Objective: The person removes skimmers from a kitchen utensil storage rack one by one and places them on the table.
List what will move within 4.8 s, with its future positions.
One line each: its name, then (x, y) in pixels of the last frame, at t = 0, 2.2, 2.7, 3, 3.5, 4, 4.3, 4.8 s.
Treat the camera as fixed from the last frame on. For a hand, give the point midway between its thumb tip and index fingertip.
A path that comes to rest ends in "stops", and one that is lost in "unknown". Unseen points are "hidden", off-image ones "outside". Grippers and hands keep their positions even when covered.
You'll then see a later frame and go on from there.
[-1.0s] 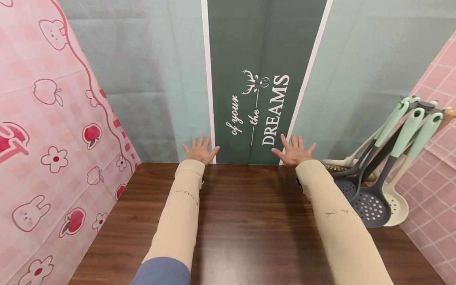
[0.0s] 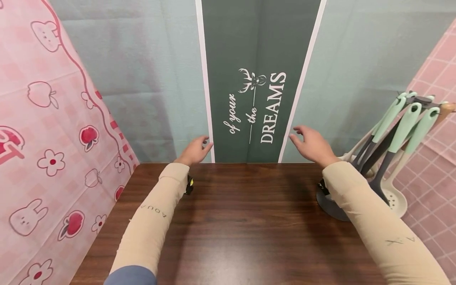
small gray skimmer with mint handle: (363, 157) (363, 157) (359, 167) (358, 168) (357, 167) (353, 166) (351, 166) (355, 166)
left hand: (214, 140) (346, 137) (377, 151) (380, 154) (377, 157) (373, 156) (371, 155) (375, 153)

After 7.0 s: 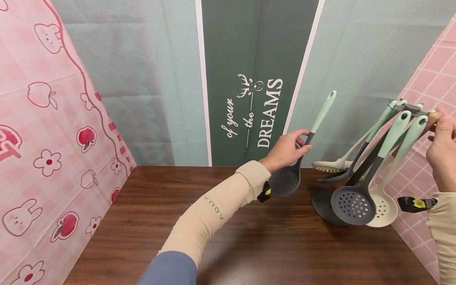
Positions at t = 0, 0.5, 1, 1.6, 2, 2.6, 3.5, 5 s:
small gray skimmer with mint handle: (301, 159) (275, 159) (248, 164) (218, 174) (198, 190) (172, 201) (137, 217) (116, 233)
left hand: (319, 140) (290, 141) (263, 145) (234, 157) (211, 173) (183, 183) (144, 202) (124, 220)

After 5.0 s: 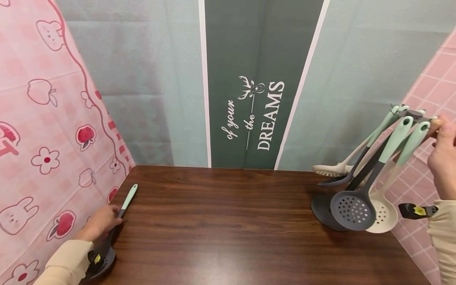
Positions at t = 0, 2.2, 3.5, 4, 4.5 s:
small gray skimmer with mint handle: (113, 233) hidden (124, 235) stops
right hand: (447, 127) (445, 127) outside unknown

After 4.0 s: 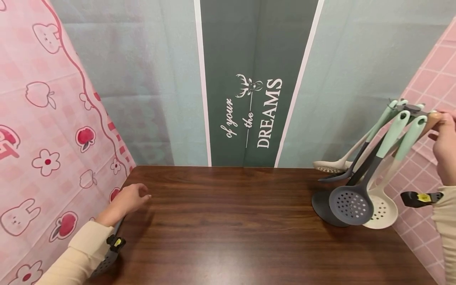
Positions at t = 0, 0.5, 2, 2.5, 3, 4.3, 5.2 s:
large gray skimmer with mint handle: (368, 173) (368, 173) (368, 173) (368, 173) (368, 173) (357, 170) (354, 169)
wooden-handled utensil: (426, 126) (425, 127) (421, 130) stops
left hand: (150, 196) (170, 186) (271, 150) (304, 151) (339, 150) (379, 164) (379, 154)

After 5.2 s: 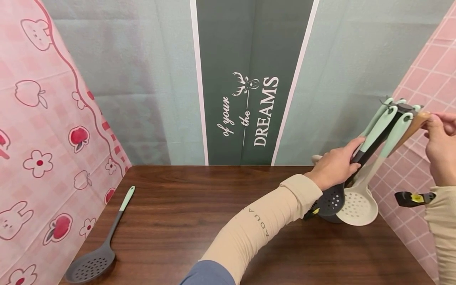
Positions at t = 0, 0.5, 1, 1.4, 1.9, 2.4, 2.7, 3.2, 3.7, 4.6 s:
large gray skimmer with mint handle: (351, 168) (353, 167) (349, 167) (351, 167) (345, 166) (329, 163) (315, 160) (302, 158) (286, 157) (252, 165)
left hand: (374, 151) (375, 150) (372, 150) (373, 150) (368, 149) (351, 146) (335, 141) (320, 137) (304, 136) (268, 144)

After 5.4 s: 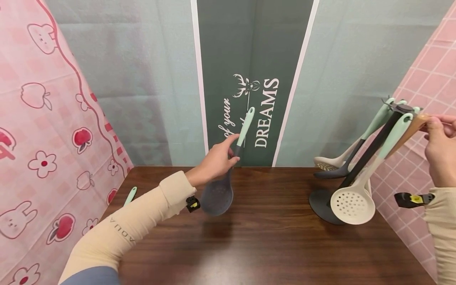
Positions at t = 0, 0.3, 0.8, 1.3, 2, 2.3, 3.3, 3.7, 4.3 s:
large gray skimmer with mint handle: (231, 167) (220, 169) (202, 172) (186, 178) (169, 189) (163, 195) (151, 219) (148, 224) (147, 232)
left hand: (244, 146) (234, 148) (214, 150) (198, 159) (180, 168) (174, 176) (161, 200) (157, 205) (156, 214)

